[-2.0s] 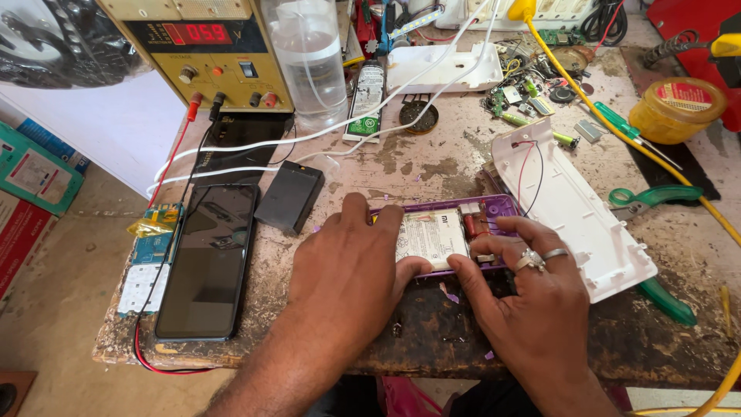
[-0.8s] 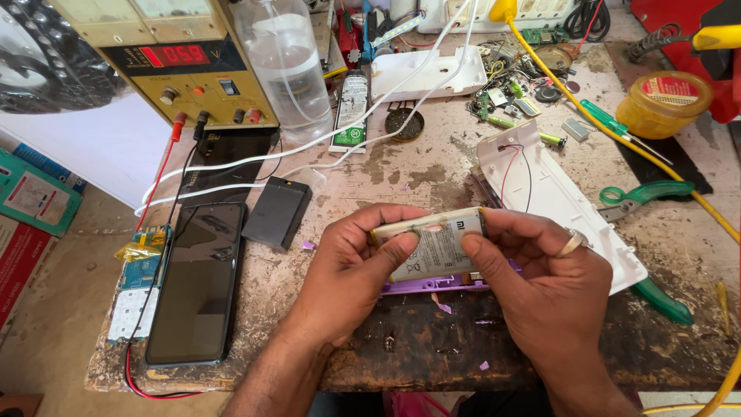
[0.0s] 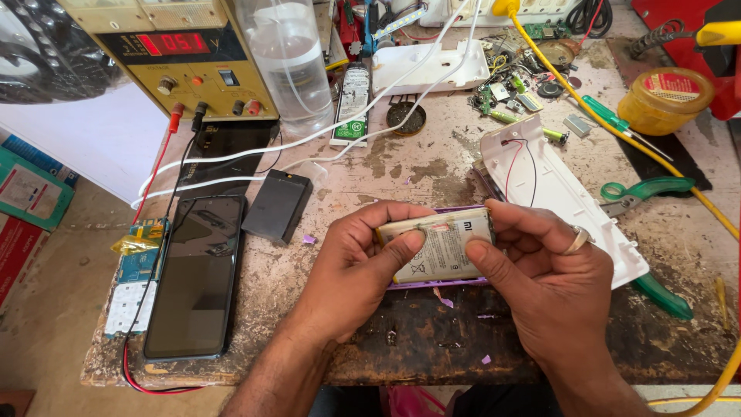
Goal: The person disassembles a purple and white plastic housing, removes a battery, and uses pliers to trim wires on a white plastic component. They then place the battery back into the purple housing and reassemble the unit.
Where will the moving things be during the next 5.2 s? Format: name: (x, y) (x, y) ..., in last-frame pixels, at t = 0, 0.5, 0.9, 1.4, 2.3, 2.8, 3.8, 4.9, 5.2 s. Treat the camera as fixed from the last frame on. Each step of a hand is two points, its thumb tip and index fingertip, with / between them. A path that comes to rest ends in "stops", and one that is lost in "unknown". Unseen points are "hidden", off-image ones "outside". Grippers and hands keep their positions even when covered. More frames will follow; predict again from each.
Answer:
flat silver-white battery: (438, 244) (432, 241) (435, 239) (435, 230) (432, 228) (424, 218) (419, 222) (416, 209) (409, 199)
purple plastic housing base: (449, 280) (449, 280) (449, 280) (449, 280) (449, 280) (449, 280) (449, 280) (446, 265) (438, 257)
left hand: (421, 238)/(433, 219) (419, 237)/(429, 217) (414, 233)/(427, 217) (414, 226)/(425, 210) (414, 225)/(425, 208) (404, 215)/(413, 199) (402, 219)/(408, 200) (402, 206)/(405, 188) (392, 198)/(393, 179)
right hand: (477, 251)/(490, 208) (471, 244)/(483, 207) (501, 206)/(481, 208) (518, 198)/(484, 202) (503, 200)/(486, 202) (533, 190)/(496, 196) (492, 227)/(476, 219) (465, 226)/(471, 214) (490, 210)/(482, 170)

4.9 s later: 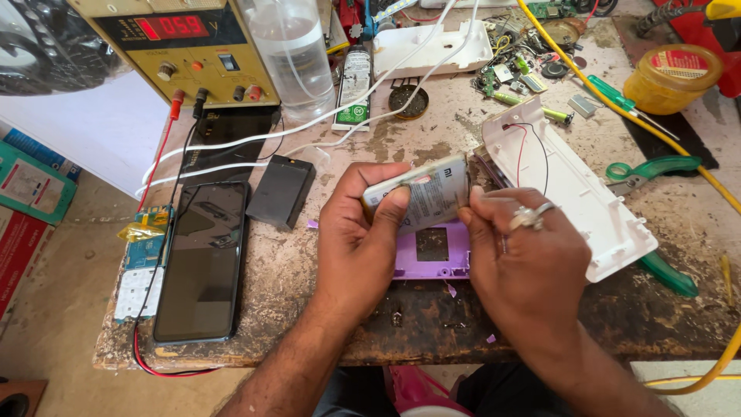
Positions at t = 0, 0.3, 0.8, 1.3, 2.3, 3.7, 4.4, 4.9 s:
flat silver-white battery: (419, 195) (411, 186) (410, 186) (410, 200) (427, 214) (426, 243) stops
left hand: (405, 192)/(407, 174) (395, 184)/(396, 164) (394, 184)/(395, 165) (396, 185)/(397, 162) (419, 199)/(425, 178) (417, 289)/(426, 214) (412, 254)/(411, 203) (424, 244)/(402, 173)
right hand: (468, 210)/(474, 198) (493, 194)/(485, 155) (456, 218)/(482, 163) (478, 210)/(479, 163) (496, 196)/(479, 189) (498, 296)/(508, 277) (505, 295)/(512, 277) (575, 240)/(619, 168)

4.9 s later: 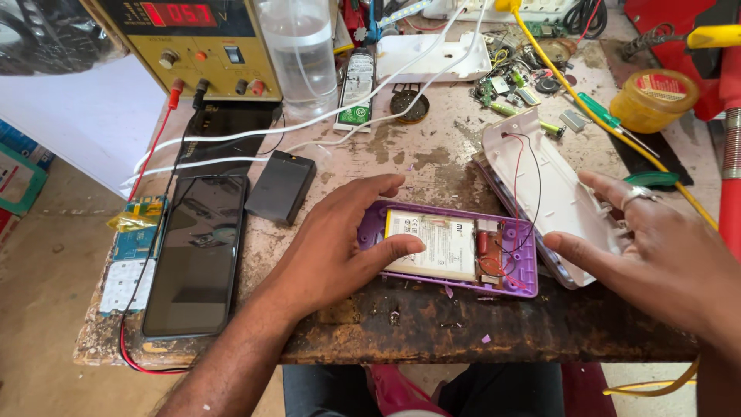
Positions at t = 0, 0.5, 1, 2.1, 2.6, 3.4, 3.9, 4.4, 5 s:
flat silver-white battery: (431, 244) (431, 237) (431, 237) (431, 237) (431, 237) (431, 237) (471, 173) (514, 106) (479, 241)
purple plastic housing base: (447, 247) (450, 244) (452, 223) (452, 230) (447, 253) (469, 224) (525, 140) (561, 74) (487, 250)
white and purple LED cover: (551, 197) (562, 197) (593, 184) (621, 177) (437, 220) (530, 158) (732, 59) outside (491, 222)
left hand: (417, 247)/(397, 176) (417, 305)/(386, 151) (411, 283)/(387, 214) (420, 272)/(408, 205) (423, 273)/(366, 117) (439, 281)/(437, 199) (435, 182)/(416, 214) (444, 133)/(456, 117) (464, 265)/(399, 102)
right hand: (558, 249)/(600, 183) (554, 240)/(575, 161) (636, 209)/(588, 181) (635, 218)/(640, 127) (500, 258)/(454, 182) (551, 210)/(563, 108) (660, 168)/(659, 118) (665, 154)/(691, 52) (532, 270)/(505, 176)

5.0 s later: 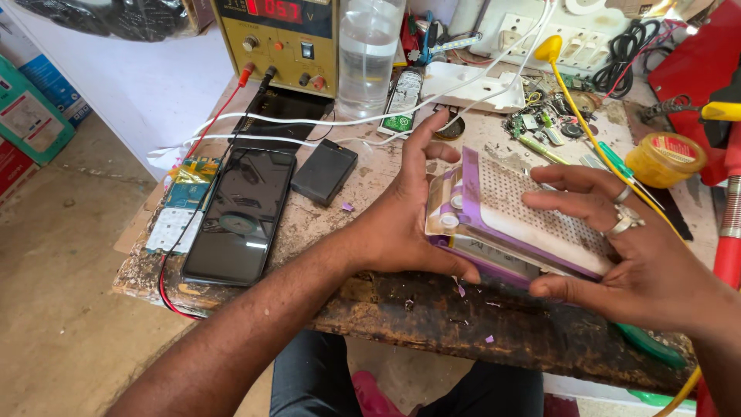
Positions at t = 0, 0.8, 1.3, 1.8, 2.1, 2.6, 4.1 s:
purple plastic housing base: (498, 264) (513, 240) (472, 235) (445, 238) (447, 237) (459, 237) (449, 239)
white and purple LED cover: (527, 214) (567, 233) (515, 223) (502, 222) (495, 222) (502, 219) (506, 222)
left hand: (469, 280)/(437, 119) (519, 193)/(465, 100) (464, 147)/(464, 125) (443, 148)/(474, 120) (446, 148)/(478, 123) (457, 142)/(472, 130) (472, 154)/(446, 138)
right hand: (534, 294)/(523, 202) (549, 281)/(574, 182) (505, 235)/(528, 169) (477, 251)/(525, 173) (468, 253)/(517, 178) (492, 234)/(516, 173) (480, 346)/(493, 322)

